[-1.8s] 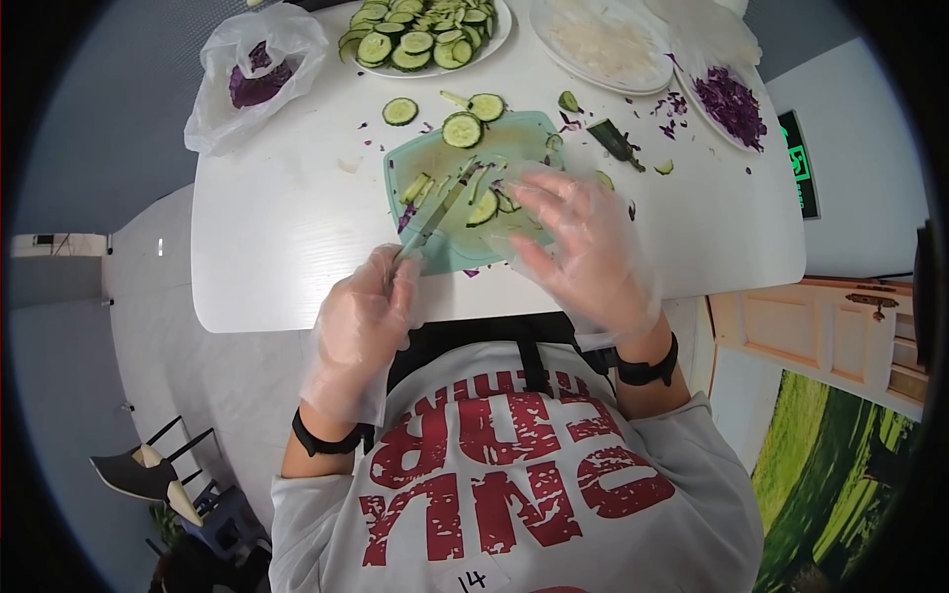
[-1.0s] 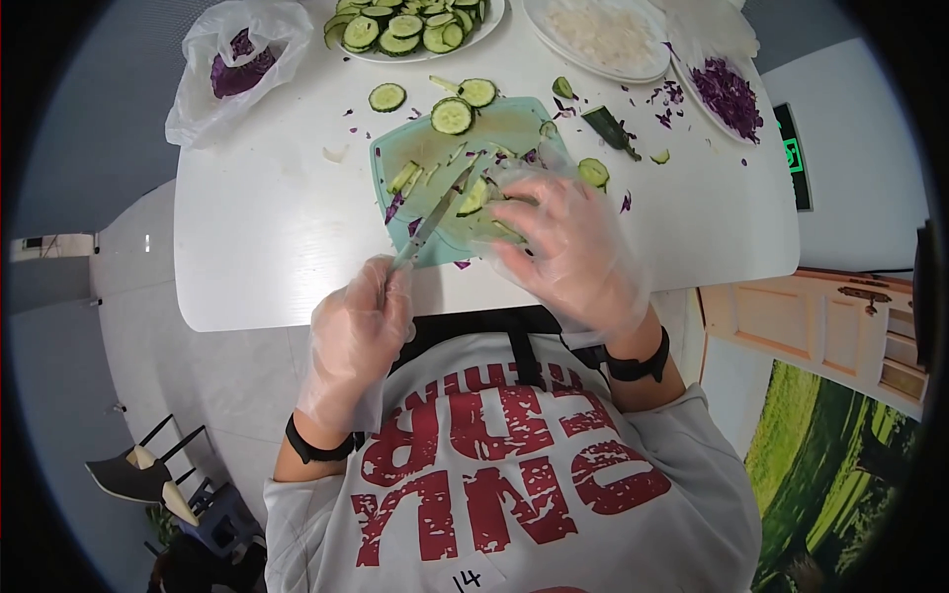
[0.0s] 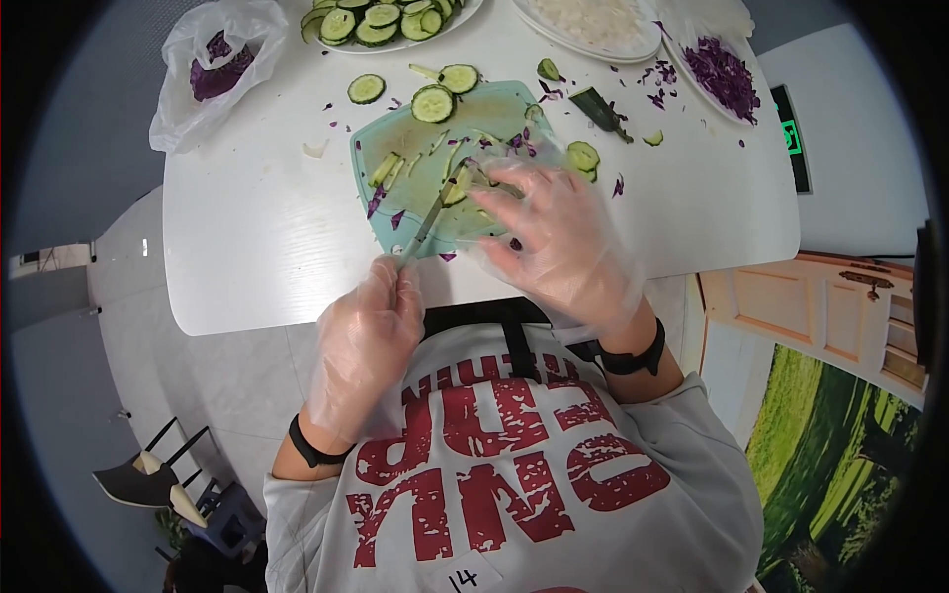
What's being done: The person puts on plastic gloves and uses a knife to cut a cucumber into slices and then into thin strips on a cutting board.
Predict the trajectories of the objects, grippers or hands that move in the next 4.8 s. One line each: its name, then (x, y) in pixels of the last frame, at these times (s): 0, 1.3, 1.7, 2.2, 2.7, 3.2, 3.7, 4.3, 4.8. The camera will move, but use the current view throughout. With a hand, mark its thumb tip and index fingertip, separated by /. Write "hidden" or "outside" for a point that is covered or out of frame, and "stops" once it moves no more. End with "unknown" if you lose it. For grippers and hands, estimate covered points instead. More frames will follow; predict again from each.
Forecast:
knife with mint-green handle: (421, 234) (415, 218) (410, 223) (397, 225) (404, 227) (407, 227) (408, 229) (402, 212) (406, 214)
half slice of cucumber: (458, 187) (445, 193) (433, 202) (439, 196) (439, 196) (439, 196) (439, 196) (437, 183) (435, 182)
left hand: (408, 279)/(397, 275) (410, 258)/(397, 269) (395, 268)/(383, 279) (374, 284)/(368, 289) (376, 276)/(371, 278) (375, 279)/(370, 282) (384, 281)/(373, 285) (383, 258)/(371, 273) (390, 255)/(376, 270)
right hand: (493, 242)/(484, 196) (493, 252)/(481, 201) (475, 264)/(464, 209) (475, 259)/(468, 200) (483, 248)/(476, 195) (484, 244)/(473, 192) (484, 241)/(473, 195) (471, 250)/(461, 204) (463, 246)/(455, 189)

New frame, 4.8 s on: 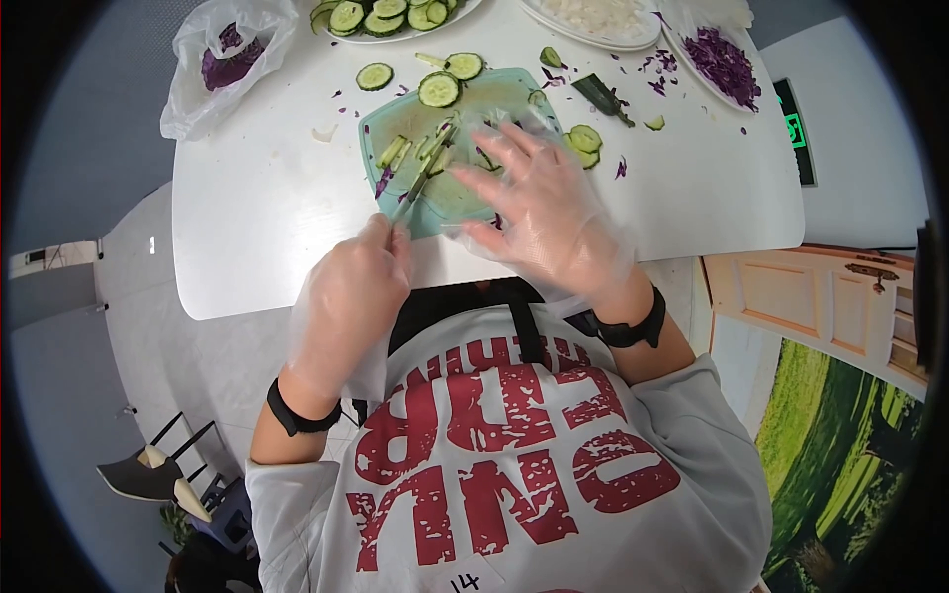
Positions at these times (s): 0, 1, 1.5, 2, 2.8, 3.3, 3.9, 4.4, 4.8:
knife with mint-green handle: (412, 194) (402, 194) (414, 191) (424, 201) (434, 210) (432, 212) (433, 218) (430, 223) (409, 229)
half slice of cucumber: (440, 162) (439, 158) (439, 158) (463, 181) (468, 175) (468, 175) (463, 181) (465, 178) (473, 168)
left hand: (396, 234)/(382, 249) (387, 232)/(373, 255) (407, 219)/(389, 240) (403, 244)/(390, 263) (410, 255)/(395, 276) (412, 257)/(398, 276) (417, 251)/(399, 270) (413, 258)/(399, 276) (391, 273)/(383, 294)
right hand: (469, 225)/(460, 169) (481, 224)/(474, 174) (473, 227)/(465, 175) (495, 225)/(486, 175) (510, 226)/(504, 176) unknown

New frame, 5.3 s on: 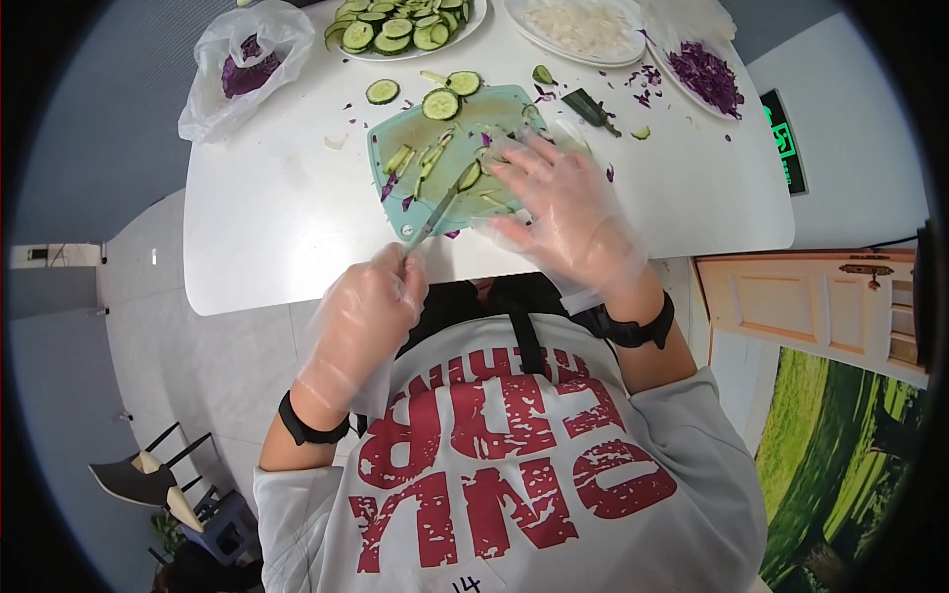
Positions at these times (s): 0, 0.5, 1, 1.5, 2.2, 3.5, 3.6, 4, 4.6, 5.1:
left hand: (415, 260)/(406, 285) (418, 246)/(405, 262) (404, 264)/(392, 287) (411, 244)/(399, 264) (422, 260)/(412, 282) (407, 252)/(388, 271) (406, 251)/(388, 269) (416, 253)/(401, 258) (404, 252)/(390, 261) (409, 249)/(391, 267)
right hand: (500, 220)/(499, 165) (501, 218)/(502, 164) (482, 234)/(479, 180) (477, 232)/(477, 182) (483, 225)/(483, 186) (502, 218)/(504, 184) (502, 219)/(500, 183) (490, 226)/(484, 188) (505, 224)/(500, 188) (498, 222)/(494, 186)

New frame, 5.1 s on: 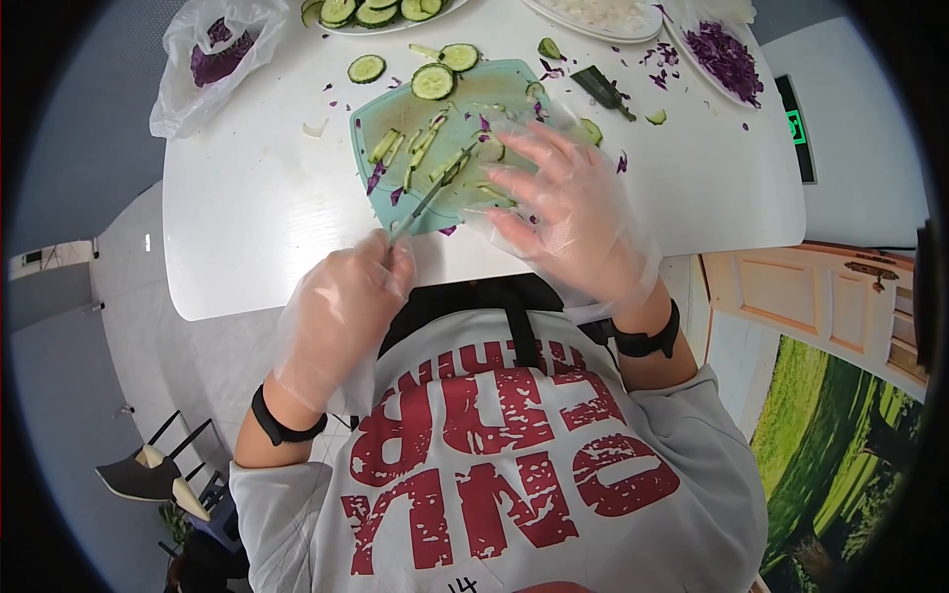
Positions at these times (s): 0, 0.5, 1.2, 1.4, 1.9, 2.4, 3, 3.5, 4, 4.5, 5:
knife with mint-green handle: (417, 211) (419, 208) (385, 197) (398, 194) (378, 191) (296, 189) (341, 201) (355, 213) (335, 225) (296, 202) (299, 132)
bunch of thin cucumber strips: (408, 145) (408, 145) (408, 145) (408, 145) (408, 145) (408, 145) (418, 148) (420, 159) (422, 171) (431, 160) outside
left hand: (401, 248)/(381, 267) (402, 246)/(382, 260) (370, 231)/(374, 280) (380, 228)/(385, 285) (364, 232)/(362, 279) (284, 215)/(288, 241) (320, 232)/(320, 258) (336, 241)/(335, 269) (313, 254)/(311, 274) (278, 228)/(278, 251) (288, 159)/(278, 195)
right hand: (500, 217)/(495, 177) (498, 219)/(491, 179) (501, 214)/(493, 170) (454, 181)/(457, 130) (470, 117)/(461, 121) (459, 137)/(477, 121) (458, 176)/(396, 115) (439, 174)/(411, 137) (440, 160)/(423, 159) (447, 151)/(426, 153) outside

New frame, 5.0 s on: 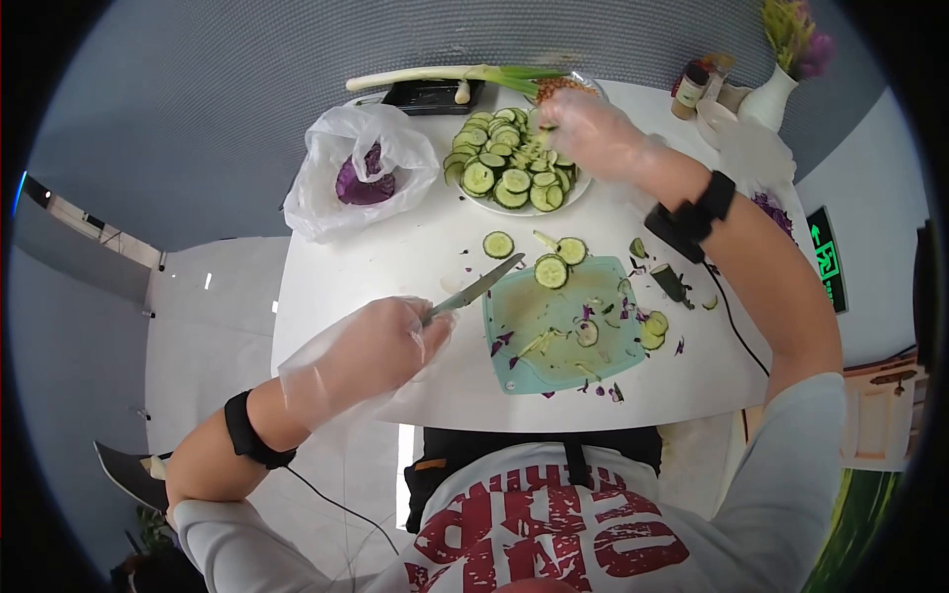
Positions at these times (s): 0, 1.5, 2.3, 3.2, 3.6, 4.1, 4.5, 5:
knife with mint-green handle: (457, 301) (470, 377) (472, 374) (452, 279) (460, 327) (469, 362) (474, 377) (485, 375)
left hand: (449, 323)/(427, 343) (451, 395)/(440, 419) (452, 390)/(438, 413) (445, 298)/(429, 330) (446, 346)/(435, 369) (458, 380)/(446, 405) (464, 393)/(457, 415) (479, 394)/(462, 415)
right hand: (548, 138)/(541, 126) (560, 337)/(534, 333) (545, 342)/(540, 339) (539, 132)/(545, 137) (578, 259)/(570, 249) (597, 300)/(599, 296) (627, 310)/(623, 288) (558, 286)/(556, 258)

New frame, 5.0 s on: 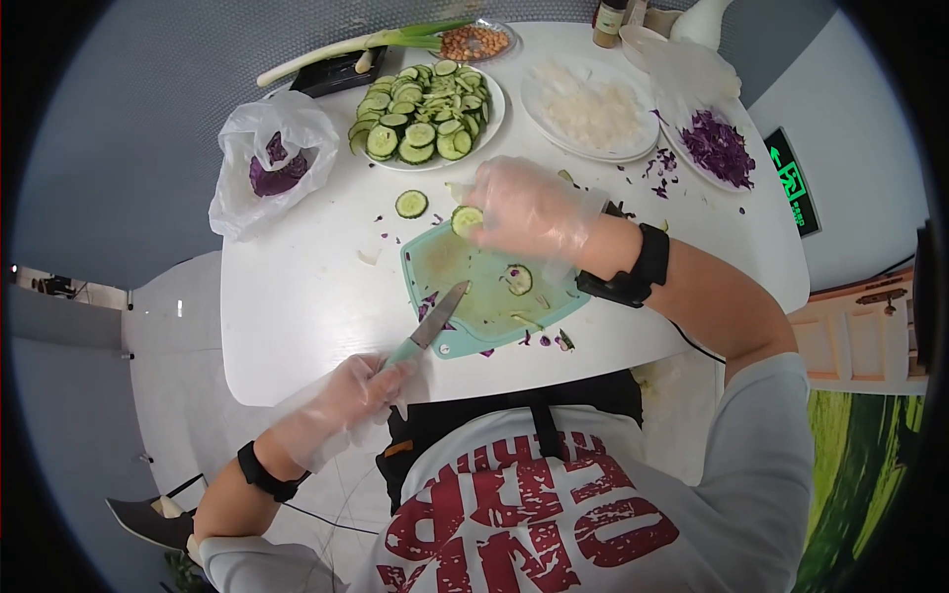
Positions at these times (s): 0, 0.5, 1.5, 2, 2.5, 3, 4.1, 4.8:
knife with mint-green handle: (417, 342) (424, 341) (412, 332) (410, 327) (434, 352) (436, 355) stops
round cucumber slice: (469, 222) (465, 218) (476, 286) (482, 321) stops
left hand: (412, 364)/(403, 389) (411, 366)/(411, 390) (401, 354)/(404, 379) (403, 352)/(406, 378) (420, 385)/(419, 394) (424, 387)/(411, 396) (421, 393)/(408, 396) (429, 394)/(416, 407)
right hand: (479, 235)/(475, 206) (478, 232)/(478, 222) (512, 344)/(494, 334) (518, 356)/(527, 343) (501, 371)/(495, 336) (496, 367)/(501, 340) stops

